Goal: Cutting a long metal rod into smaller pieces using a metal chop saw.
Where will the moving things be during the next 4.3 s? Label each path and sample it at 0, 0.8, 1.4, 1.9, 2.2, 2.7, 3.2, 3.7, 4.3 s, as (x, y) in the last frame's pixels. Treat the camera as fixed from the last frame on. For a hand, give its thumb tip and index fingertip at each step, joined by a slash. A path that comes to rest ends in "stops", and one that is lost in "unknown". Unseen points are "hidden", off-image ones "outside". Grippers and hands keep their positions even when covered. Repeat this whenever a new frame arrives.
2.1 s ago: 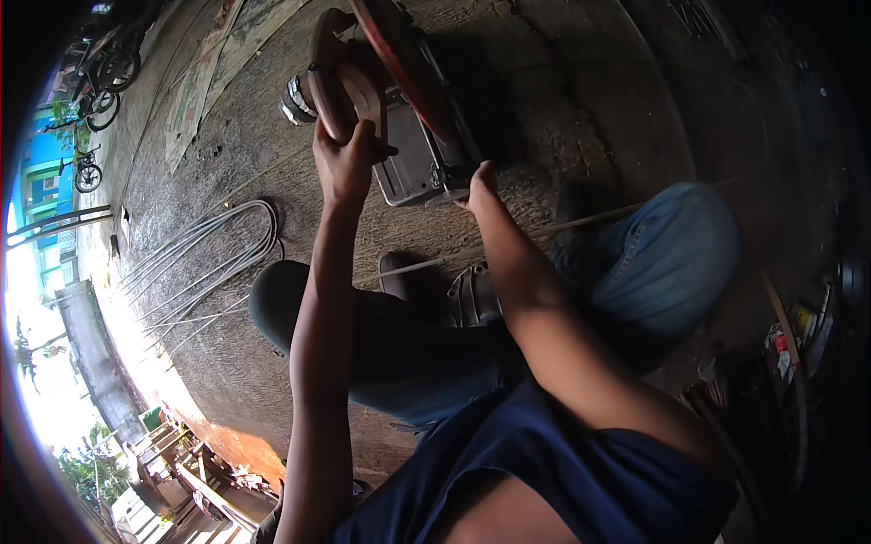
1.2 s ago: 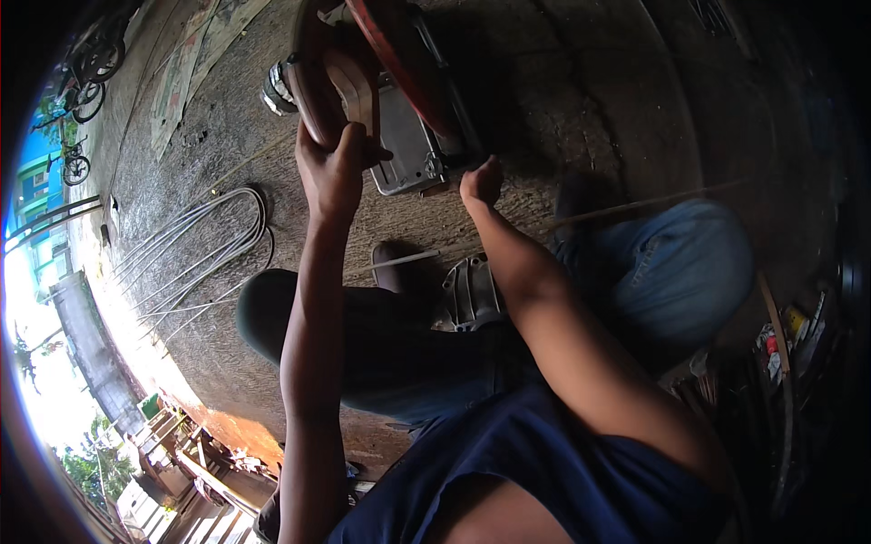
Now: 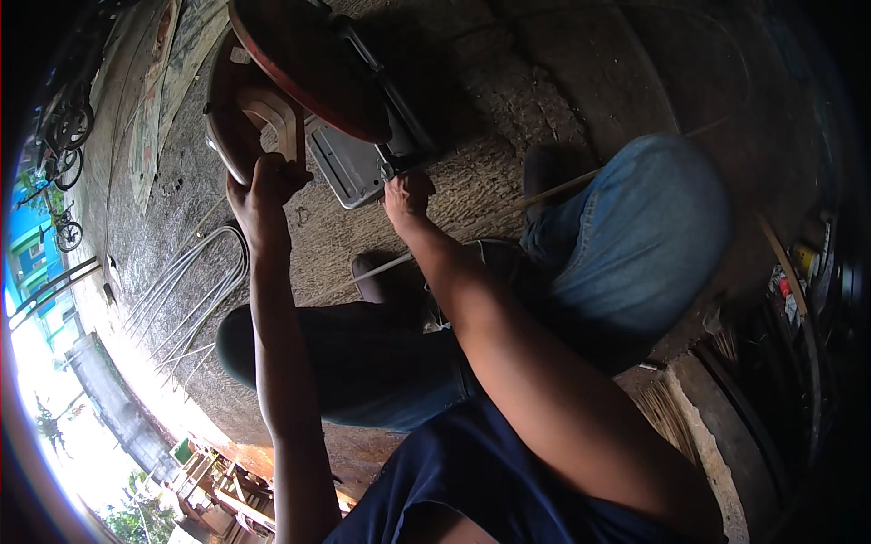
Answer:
red metal chop saw: (293, 79) (280, 101) (282, 103) (287, 88) (289, 87) (290, 92) (284, 100) (272, 104) (301, 93)
left hand: (271, 154)/(277, 152) (273, 151)/(273, 148) (279, 151)/(274, 148) (251, 148)/(265, 148) (259, 159)/(269, 158) (274, 172)/(275, 165) (268, 142)/(274, 146) (239, 92)/(254, 106) (214, 62)/(231, 68)
right hand: (398, 193)/(409, 186) (405, 188)/(399, 194) (432, 137)/(446, 146) (430, 143)/(441, 149) (429, 142)/(436, 150) (429, 143)/(438, 149) (418, 147)/(431, 154) (424, 140)/(443, 140) (232, 24)/outside

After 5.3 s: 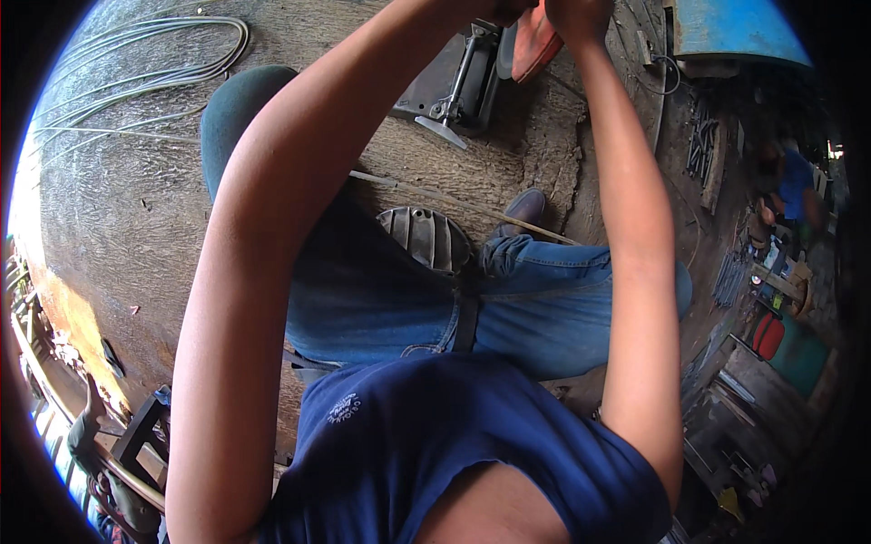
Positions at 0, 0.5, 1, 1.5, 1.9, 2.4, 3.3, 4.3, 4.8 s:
red metal chop saw: (514, 19) (513, 30) (511, 34) (516, 21) (526, 3) (521, 6) (506, 12) (519, 19) (529, 9)
long thin metal rod: (565, 83) (565, 83) (565, 83) (561, 72) (545, 70) (537, 66) stops
left hand: outside (533, 0)/outside outside outside outside outside outside outside outside
right hand: outside outside outside (614, 25)/(598, 19) (603, 103)/(597, 98) (491, 138)/(485, 141) (461, 139)/(465, 142) (424, 128)/(436, 138) (429, 118)/(419, 122)

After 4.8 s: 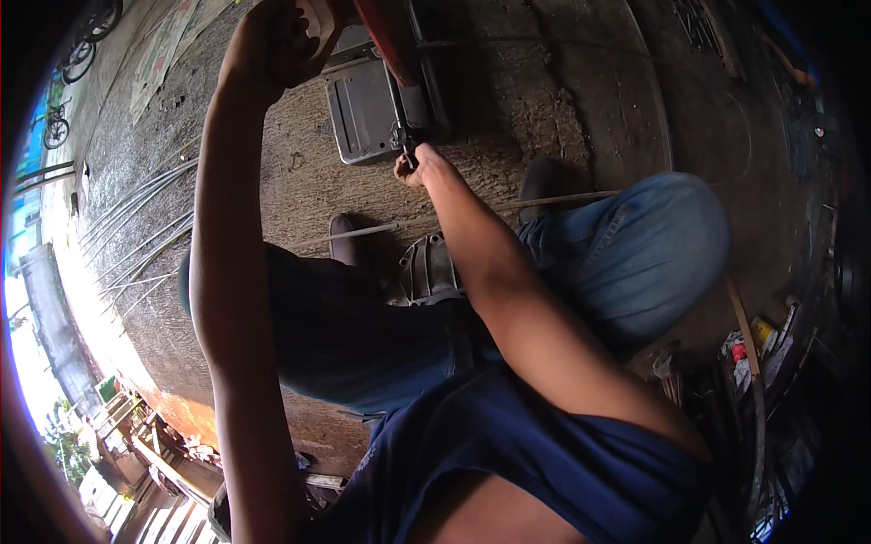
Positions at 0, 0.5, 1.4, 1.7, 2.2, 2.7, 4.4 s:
red metal chop saw: (354, 22) (356, 17) (354, 21) (355, 19) (352, 19) (350, 20) outside
left hand: outside/(298, 4) outside/(299, 0) outside/(294, 8) outside/(294, 3) outside/(292, 5) outside/(295, 1) outside
right hand: (408, 144)/(399, 153) (411, 146)/(414, 151) (397, 163)/(397, 169) (393, 167)/(402, 166) (415, 160)/(398, 167) (412, 153)/(408, 156) (501, 41)/(489, 40)

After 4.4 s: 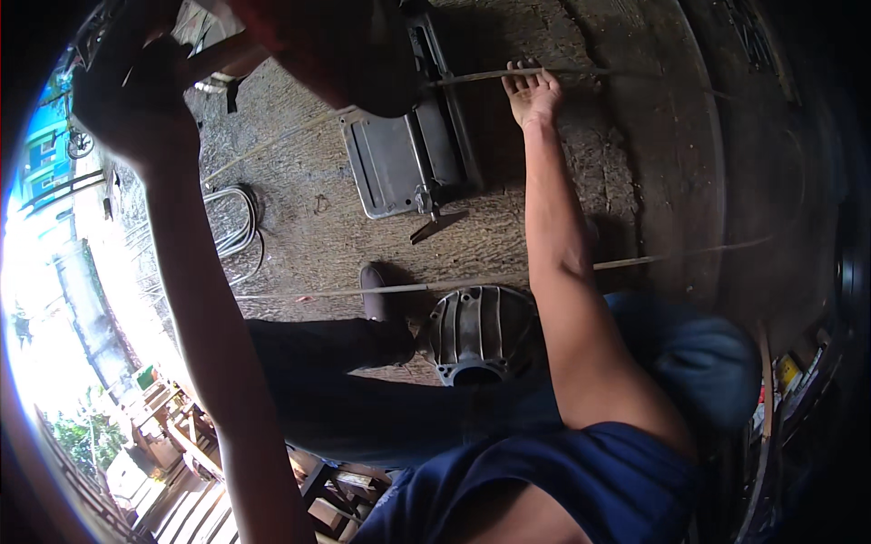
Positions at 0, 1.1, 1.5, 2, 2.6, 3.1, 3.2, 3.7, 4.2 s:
red metal chop saw: (279, 38) (280, 48) (269, 35) (275, 49) (302, 87) (316, 101) (319, 104) (329, 110) (330, 114)
long thin metal rod: (476, 76) (453, 66) (454, 70) (461, 75) (481, 85) stops
left hand: (158, 32)/(156, 8) (170, 22)/(161, 3) (158, 40)/(128, 15) (184, 84)/(173, 51) (240, 211)/(239, 169) (274, 243)/(287, 191) (280, 246)/(295, 193) (292, 250)/(320, 187) (304, 219)/(324, 192)
right hand: (542, 66)/(528, 63) (497, 54)/(489, 79) (491, 52)/(485, 75) (481, 74)/(475, 71) (479, 145)/(488, 138) (491, 150)/(498, 142) (491, 150)/(498, 142) (495, 150)/(501, 144) (499, 150)/(501, 145)

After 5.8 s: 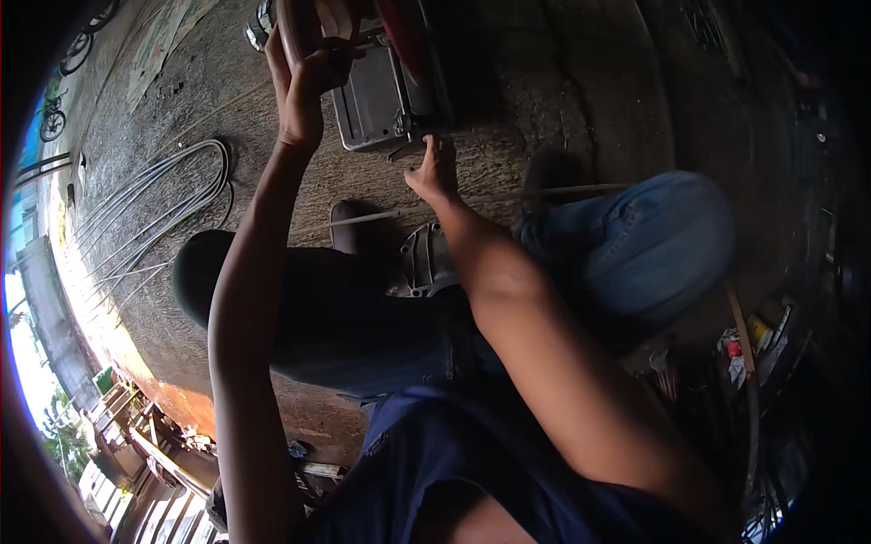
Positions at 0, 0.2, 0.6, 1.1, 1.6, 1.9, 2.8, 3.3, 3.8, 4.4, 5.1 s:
red metal chop saw: (361, 30) (354, 35) (353, 39) (357, 28) (358, 25) (360, 26) (363, 9) (363, 9) (364, 8) (365, 9) outside
silver vise T-handle: (410, 148) (415, 148) (415, 144) (413, 145) (413, 147) (413, 145) (409, 148) (408, 147) (408, 146) (405, 149) (435, 162)
left hand: (318, 57)/(294, 26) (303, 37)/(298, 15) (305, 30)/(300, 9) (312, 31)/(298, 14) (312, 29)/(303, 13) (313, 28)/(305, 13) (300, 33)/(309, 26) (298, 37)/(312, 37) (316, 35)/(332, 34) (316, 34)/(333, 34) outside/(312, 12)
right hand: (413, 157)/(432, 134) (399, 144)/(423, 143) (411, 143)/(420, 143) (409, 138)/(416, 139) (399, 145)/(414, 142) (408, 138)/(413, 146) (420, 139)/(411, 146) (394, 148)/(418, 139) (412, 139)/(393, 145) (428, 135)/(402, 138) (430, 23)/(462, 6)

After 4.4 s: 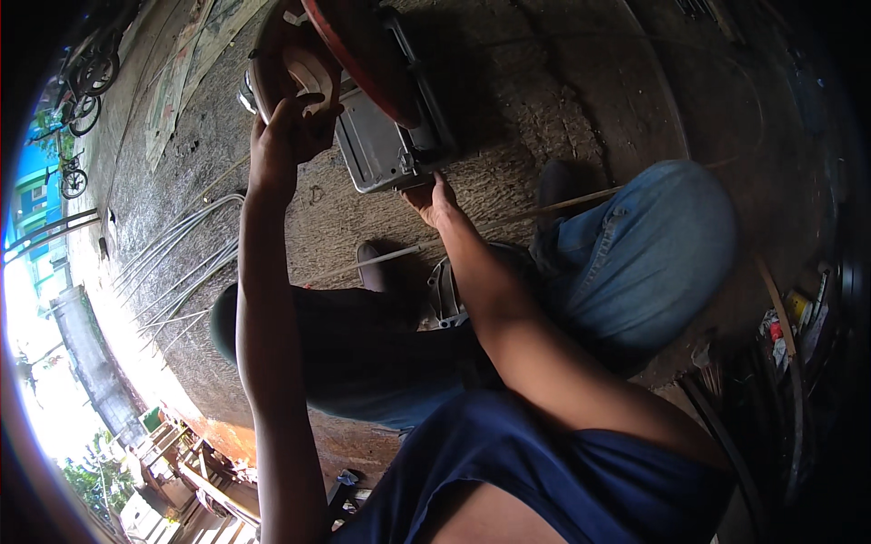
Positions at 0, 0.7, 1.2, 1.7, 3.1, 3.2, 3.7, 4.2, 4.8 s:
red metal chop saw: (338, 65) (333, 48) (324, 45) (319, 52) (330, 60) (329, 62) stops
silver vise T-handle: (416, 185) (415, 211) stops
left hand: (296, 101)/(316, 94) (280, 65)/(294, 73) (275, 66)/(281, 69) (274, 84)/(280, 85) (301, 95)/(305, 92) stops
right hand: (438, 166)/(414, 173) (404, 64)/(433, 38) (318, 48)/(343, 22) (313, 29)/outside (319, 59)/(325, 2) (326, 57)/(322, 8) (331, 51)/(327, 5) (318, 57)/(324, 5) (307, 61)/outside

